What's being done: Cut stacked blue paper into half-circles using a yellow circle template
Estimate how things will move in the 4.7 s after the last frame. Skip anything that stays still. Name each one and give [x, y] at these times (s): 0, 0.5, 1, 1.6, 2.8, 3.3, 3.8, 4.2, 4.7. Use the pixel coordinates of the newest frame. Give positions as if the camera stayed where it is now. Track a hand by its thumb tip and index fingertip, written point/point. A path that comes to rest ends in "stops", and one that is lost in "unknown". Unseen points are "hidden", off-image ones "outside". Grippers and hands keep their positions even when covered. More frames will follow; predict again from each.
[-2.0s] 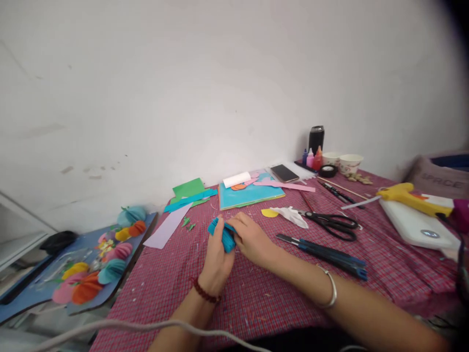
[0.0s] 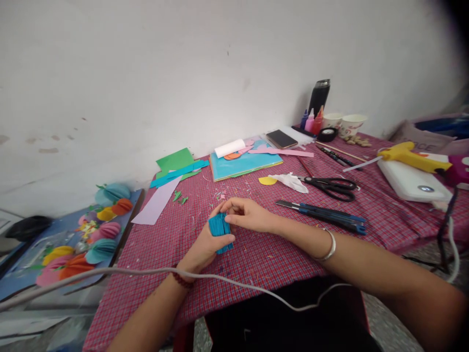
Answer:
stack of blue paper rectangles: [221, 232] [217, 231] [204, 223] [213, 232] [198, 219] [203, 223] [213, 229] stops
blue paper rectangle: hidden hidden hidden hidden [229, 222] [233, 233] stops
left hand: [235, 236]/[226, 204] [233, 235]/[225, 205] [218, 222]/[213, 201] [225, 240]/[223, 211] [213, 219]/[206, 201] [217, 224]/[212, 202] [226, 234]/[220, 208] stops
right hand: [224, 220]/[222, 216] [229, 218]/[221, 213] [237, 221]/[232, 223] [224, 220]/[220, 214] [235, 213]/[230, 213] [230, 217]/[229, 214] [223, 217]/[223, 212] [223, 215]/[222, 215] [228, 215]/[222, 213]

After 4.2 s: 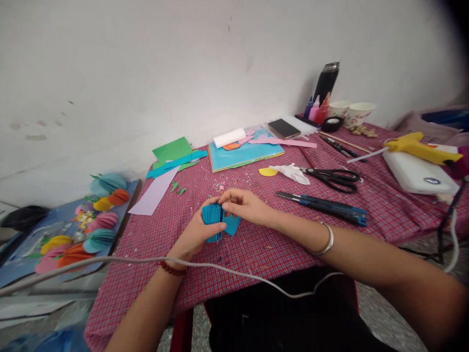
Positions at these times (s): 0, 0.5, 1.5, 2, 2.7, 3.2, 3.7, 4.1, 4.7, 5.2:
stack of blue paper rectangles: [213, 221] [211, 220] [212, 219] [198, 213] [210, 220] [211, 220] [203, 215] [191, 213] [201, 216] [201, 215]
blue paper rectangle: hidden [225, 213] [230, 224] hidden hidden hidden hidden hidden hidden hidden
blue paper rectangle: hidden hidden hidden [221, 215] [229, 223] stops
blue paper rectangle: hidden hidden hidden hidden hidden [223, 214] [220, 217] [218, 201] [218, 204] [219, 211]
left hand: [227, 225]/[221, 200] [226, 224]/[220, 200] [225, 223]/[219, 200] [213, 214]/[208, 194] [225, 226]/[219, 199] [226, 224]/[220, 200] [216, 212]/[213, 193] [205, 214]/[201, 193] [216, 214]/[207, 195] [213, 213]/[206, 193]
right hand: [222, 206]/[221, 206] [227, 206]/[220, 204] [221, 209]/[222, 205] [232, 207]/[228, 207] [221, 210]/[219, 203] [228, 208]/[220, 204] [225, 206]/[222, 203] [232, 196]/[223, 187] [225, 203]/[223, 189] [225, 205]/[222, 192]

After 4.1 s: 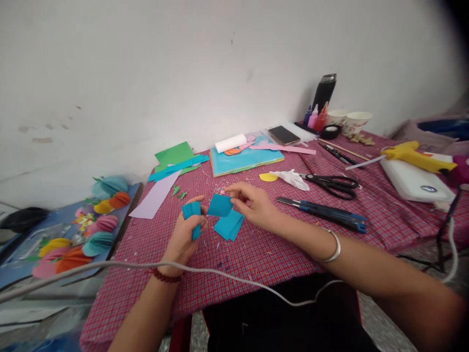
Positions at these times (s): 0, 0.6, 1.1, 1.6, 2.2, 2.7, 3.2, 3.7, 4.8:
stack of blue paper rectangles: [193, 217] [203, 220] [202, 219] [191, 218] [209, 217] [197, 217] [174, 210] [171, 211] [195, 209]
blue paper rectangle: [219, 205] [219, 208] [220, 216] [228, 212] hidden hidden hidden hidden hidden
blue paper rectangle: hidden hidden hidden hidden [222, 212] [218, 223] [231, 196] [223, 206] [221, 214]
left hand: [206, 218]/[203, 198] [217, 218]/[209, 199] [214, 217]/[208, 198] [207, 219]/[196, 196] [217, 216]/[210, 198] [212, 217]/[205, 199] [192, 206]/[182, 192] [187, 205]/[178, 195] [208, 214]/[203, 195]
right hand: [233, 201]/[225, 191] [226, 207]/[224, 194] [226, 209]/[223, 197] [233, 204]/[228, 199] [228, 205]/[225, 197] [231, 213]/[226, 213] [239, 191]/[239, 192] [231, 202]/[235, 201] [230, 206]/[226, 205]

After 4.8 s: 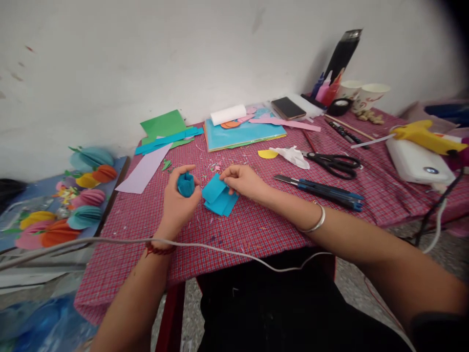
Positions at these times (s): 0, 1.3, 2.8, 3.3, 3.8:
stack of blue paper rectangles: [186, 184] [208, 195] [205, 200] [205, 201] [196, 194]
blue paper rectangle: [215, 190] [223, 205] hidden hidden hidden
left hand: [201, 189]/[196, 168] [212, 199]/[216, 185] [223, 218]/[220, 171] [222, 215]/[216, 171] [213, 202]/[206, 167]
right hand: [225, 182]/[221, 181] [222, 193]/[216, 189] [213, 195]/[211, 188] [214, 190]/[211, 187] [220, 193]/[212, 182]

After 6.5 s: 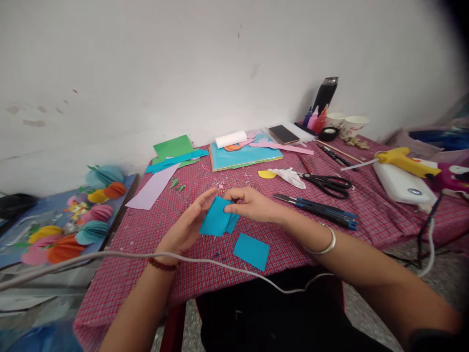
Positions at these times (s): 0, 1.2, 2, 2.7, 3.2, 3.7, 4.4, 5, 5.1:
stack of blue paper rectangles: [208, 217] [181, 203] [193, 208] [207, 214] [204, 217] [214, 226] [199, 206] [186, 204] [176, 202]
blue paper rectangle: [251, 251] [249, 254] [242, 251] [220, 200] [223, 199] [225, 206] hidden hidden hidden
blue paper rectangle: hidden hidden hidden hidden hidden hidden [215, 194] [224, 186] [228, 183]
left hand: [203, 202]/[217, 189] [195, 198]/[190, 188] [209, 209]/[208, 197] [214, 213]/[211, 213] [218, 213]/[214, 210] [212, 220]/[218, 217] [218, 205]/[212, 203] [202, 201]/[194, 199] [193, 199]/[186, 197]
right hand: [224, 210]/[224, 210] [251, 253]/[237, 244] [244, 244]/[242, 244] [230, 183]/[221, 192] [228, 193]/[222, 190] [226, 208]/[222, 205] [224, 205]/[218, 210] [244, 184]/[235, 180] [245, 185]/[235, 181]

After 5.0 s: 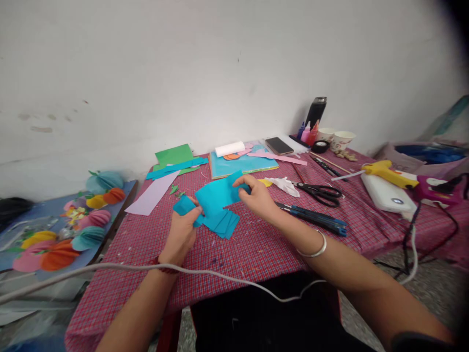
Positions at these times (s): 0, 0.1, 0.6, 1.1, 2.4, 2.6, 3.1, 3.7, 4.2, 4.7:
stack of blue paper rectangles: [187, 209] [178, 207] [169, 208] [169, 207] [192, 203] [182, 202] [202, 218] [207, 214] [207, 215] [180, 205]
blue paper rectangle: [224, 193] [227, 190] [216, 217] [214, 219] hidden hidden hidden hidden hidden hidden
blue paper rectangle: hidden [197, 195] [188, 195] [188, 197] [229, 195] [222, 210] [222, 213] hidden hidden hidden
blue paper rectangle: hidden hidden hidden hidden hidden hidden hidden hidden [218, 211] [219, 198]
left hand: [202, 206]/[195, 204] [194, 204]/[187, 202] [186, 202]/[178, 203] [187, 204]/[179, 204] [203, 207]/[196, 207] [189, 206]/[184, 205] [219, 222]/[214, 217] [225, 225]/[213, 213] [223, 224]/[212, 212] [195, 201]/[189, 196]
right hand: [242, 191]/[233, 187] [243, 192]/[234, 188] [226, 200]/[221, 202] [220, 217]/[205, 212] [235, 187]/[231, 187] [227, 200]/[223, 201] [225, 199]/[222, 201] [214, 220]/[215, 210] [222, 211]/[217, 209] [230, 195]/[227, 194]

